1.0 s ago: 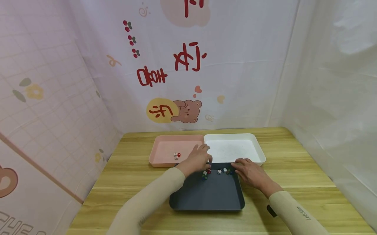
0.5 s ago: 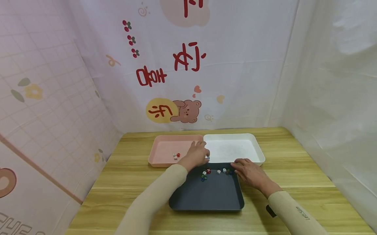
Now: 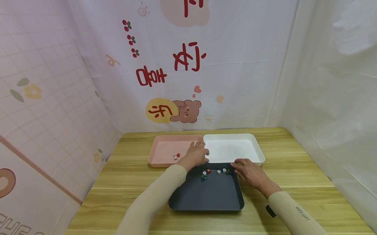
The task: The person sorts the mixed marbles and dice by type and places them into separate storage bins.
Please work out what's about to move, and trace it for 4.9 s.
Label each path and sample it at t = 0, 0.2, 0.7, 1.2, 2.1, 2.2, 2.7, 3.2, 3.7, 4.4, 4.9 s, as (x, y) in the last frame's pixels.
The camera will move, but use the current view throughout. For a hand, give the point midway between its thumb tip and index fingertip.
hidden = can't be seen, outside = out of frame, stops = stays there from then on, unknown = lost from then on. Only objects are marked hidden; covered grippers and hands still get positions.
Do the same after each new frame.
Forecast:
left hand: (209, 159) (208, 159) (204, 162) (197, 166) (175, 174) (174, 175) stops

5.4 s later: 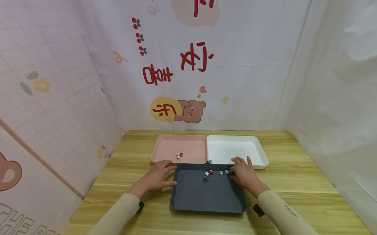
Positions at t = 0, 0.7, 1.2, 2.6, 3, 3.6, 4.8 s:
dark glass marble: (230, 174) (224, 173) (224, 170) (239, 163) hidden hidden hidden
right hand: (232, 177) (226, 175) (225, 172) (243, 163) (240, 162) (234, 166) (234, 178)

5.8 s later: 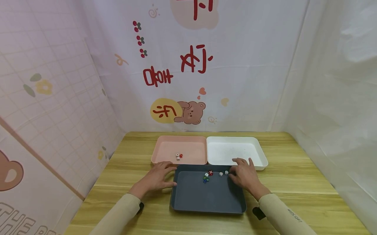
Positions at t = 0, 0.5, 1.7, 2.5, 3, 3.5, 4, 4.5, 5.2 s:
blue glass marble: (230, 174) (229, 170) (240, 162) (246, 159) (246, 160) (213, 142) stops
right hand: (232, 175) (231, 171) (242, 162) (250, 159) (249, 160) (244, 161) (241, 162) (230, 162) (212, 171)

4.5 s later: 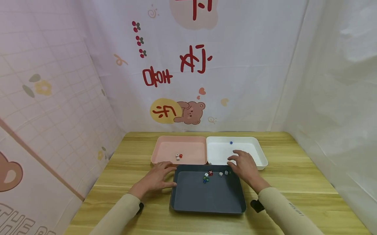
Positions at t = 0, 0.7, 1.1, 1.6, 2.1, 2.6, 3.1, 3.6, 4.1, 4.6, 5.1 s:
green glass marble: (204, 178) (204, 178) (204, 178) (204, 178) (205, 177) (207, 176) (209, 172) (219, 162) (231, 159) (242, 160) hidden
right hand: (230, 162) (212, 171) (209, 178) (209, 180) (210, 180) (209, 179) (210, 173) (221, 163) (234, 160) (244, 162) (245, 161)

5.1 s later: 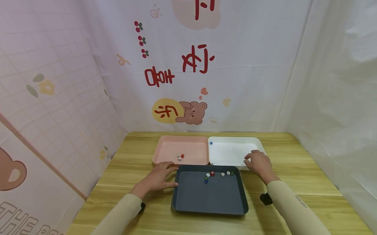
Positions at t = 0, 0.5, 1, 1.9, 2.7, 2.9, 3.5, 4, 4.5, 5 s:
red die: (212, 174) (212, 174) (212, 174) (212, 174) (212, 174) (212, 174) (211, 172) (211, 168) (209, 164) (207, 159)
right hand: (247, 162) (241, 162) (231, 161) (214, 172) (213, 177) (213, 177) (212, 174) (212, 170) (211, 166) (209, 161)

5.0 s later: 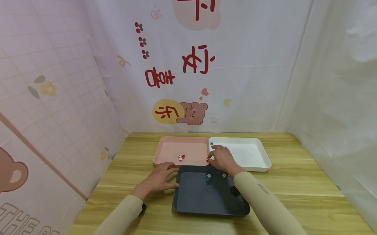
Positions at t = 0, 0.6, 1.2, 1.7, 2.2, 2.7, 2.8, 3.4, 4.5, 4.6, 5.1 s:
right hand: (209, 162) (205, 160) (202, 158) (204, 158) (209, 163) (218, 168) (220, 171) (224, 177) (224, 178) (223, 178) (220, 177)

